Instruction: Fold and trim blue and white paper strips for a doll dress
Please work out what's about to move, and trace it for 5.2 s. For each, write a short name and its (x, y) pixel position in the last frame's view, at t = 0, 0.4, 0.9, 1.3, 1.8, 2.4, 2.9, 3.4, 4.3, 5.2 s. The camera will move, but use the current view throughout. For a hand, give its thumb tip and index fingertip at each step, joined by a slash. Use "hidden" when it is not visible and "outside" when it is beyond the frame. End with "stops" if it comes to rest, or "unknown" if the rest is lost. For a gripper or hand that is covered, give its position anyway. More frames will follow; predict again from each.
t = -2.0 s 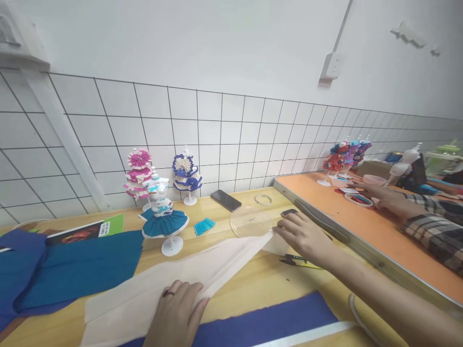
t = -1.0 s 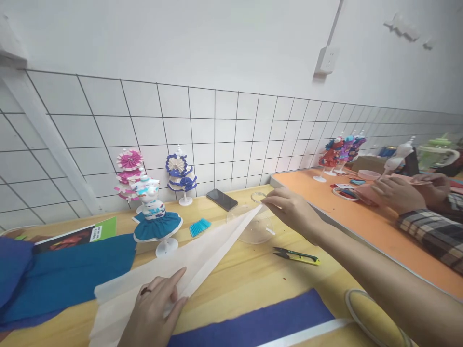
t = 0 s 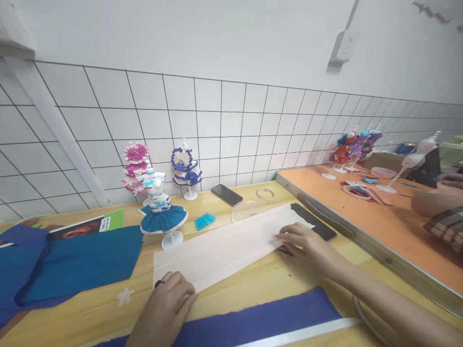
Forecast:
left hand: (194, 290)/(194, 302) (193, 295)/(199, 278) (200, 292)/(201, 306) (199, 287)/(196, 305) (199, 286)/(190, 303) stops
right hand: (286, 242)/(275, 239) (257, 266)/(246, 259) (257, 265)/(256, 269) (261, 261)/(265, 272) (262, 261)/(268, 268) (262, 261)/(268, 267) (263, 260)/(259, 264) (245, 321)/(227, 295) (272, 284)/(262, 271) (248, 310)/(237, 282)

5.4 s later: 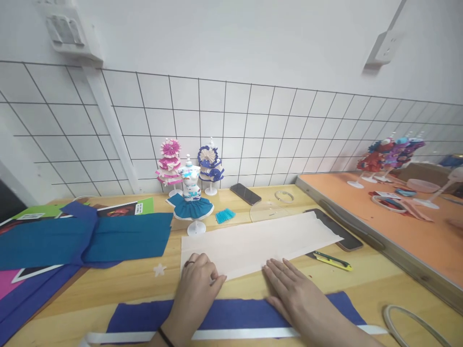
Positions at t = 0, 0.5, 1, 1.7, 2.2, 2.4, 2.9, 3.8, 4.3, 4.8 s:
left hand: (221, 275)/(216, 284) (216, 278)/(209, 285) (206, 286)/(202, 285) (212, 283)/(215, 277) (211, 278)/(210, 283) (202, 278)/(205, 277) (205, 266)/(196, 288) (193, 282)/(188, 292) (190, 287)/(185, 298) (188, 288)/(178, 296)
right hand: (267, 296)/(260, 269) (235, 316)/(226, 282) (235, 315)/(228, 283) (236, 317)/(227, 285) (237, 318)/(226, 286) (237, 318)/(226, 286) (236, 318)/(227, 286) (238, 317)/(225, 287) (237, 313)/(227, 287) (237, 312)/(227, 287)

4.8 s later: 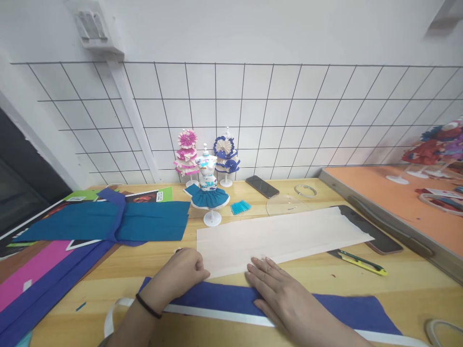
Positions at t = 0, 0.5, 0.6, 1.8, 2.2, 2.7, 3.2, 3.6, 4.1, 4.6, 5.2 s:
left hand: (205, 271)/(196, 277) (200, 272)/(193, 277) (200, 273)/(192, 277) (243, 300)/(237, 270) (238, 297)/(228, 274) (208, 309)/(207, 276) (197, 300)/(200, 282) (227, 286)/(234, 268) (224, 289)/(230, 270) (218, 290)/(223, 284) (216, 286)/(222, 284)
right hand: (253, 299)/(243, 275) (253, 299)/(243, 276) (253, 300)/(243, 276) (252, 300)/(243, 276) (252, 298)/(243, 275) (252, 299)/(243, 276) (252, 299)/(243, 276) (253, 300)/(244, 275) (252, 299)/(239, 273) (257, 291)/(248, 268) (270, 268)/(258, 264)

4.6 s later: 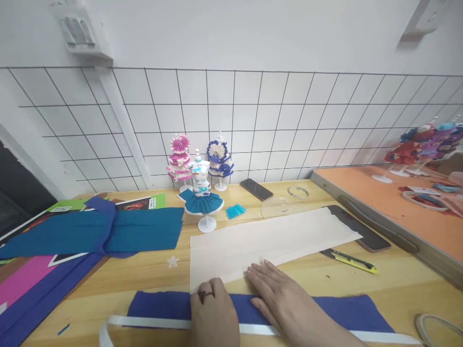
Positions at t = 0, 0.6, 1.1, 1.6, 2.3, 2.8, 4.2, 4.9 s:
white paper strip: (269, 244) (266, 243) (269, 240) (274, 236) (257, 230) (254, 239) stops
left hand: (214, 300)/(219, 292) (211, 295)/(217, 293) (215, 276)/(223, 279) (226, 267)/(236, 266) (231, 266)/(246, 265) (244, 268)/(240, 261) (239, 283)/(238, 271) (241, 280)/(235, 272)
right hand: (254, 299)/(243, 275) (266, 273)/(254, 269) (266, 264)/(257, 266) (254, 259)/(248, 265) (261, 266)/(251, 262) (266, 265)/(250, 253) (258, 278)/(256, 282) (259, 271)/(256, 277)

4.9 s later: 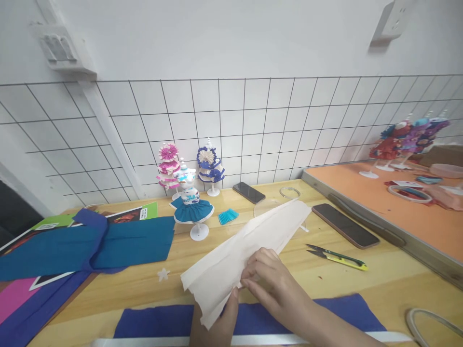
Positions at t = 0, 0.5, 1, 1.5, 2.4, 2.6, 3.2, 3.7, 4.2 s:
white paper strip: (245, 248) (247, 246) (249, 251) (250, 253) (249, 254) (248, 254) (251, 254) (255, 250) (256, 247)
left hand: (232, 289)/(226, 281) (223, 274)/(220, 264) (227, 275)/(228, 274) (229, 272)/(228, 273) (234, 274)/(233, 272) (239, 279)/(236, 276) (232, 275)/(235, 278) (218, 264)/(226, 268) (212, 260)/(221, 265)
right hand: (248, 278)/(245, 285) (252, 279)/(245, 281) (255, 275)/(245, 275) (259, 274)/(250, 276) (254, 285)/(243, 286) (253, 290)/(242, 290) (251, 285)/(240, 281) (258, 272)/(246, 270) (261, 269)/(247, 264)

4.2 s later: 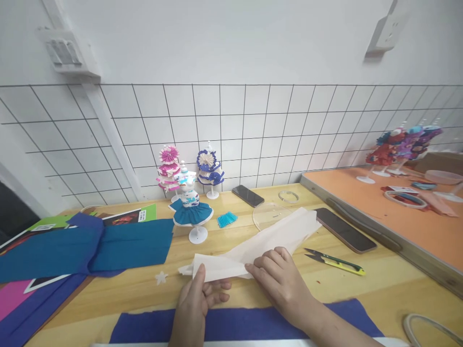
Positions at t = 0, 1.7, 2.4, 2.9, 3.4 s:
white paper strip: (255, 251) (205, 246) (223, 281) (222, 276) (215, 276)
left hand: (211, 263)/(220, 269) (107, 259)/(101, 267) (111, 259)/(114, 252) (157, 246)/(157, 243) (150, 245)/(152, 244)
right hand: (260, 273)/(246, 268) (299, 241)/(289, 241) unknown

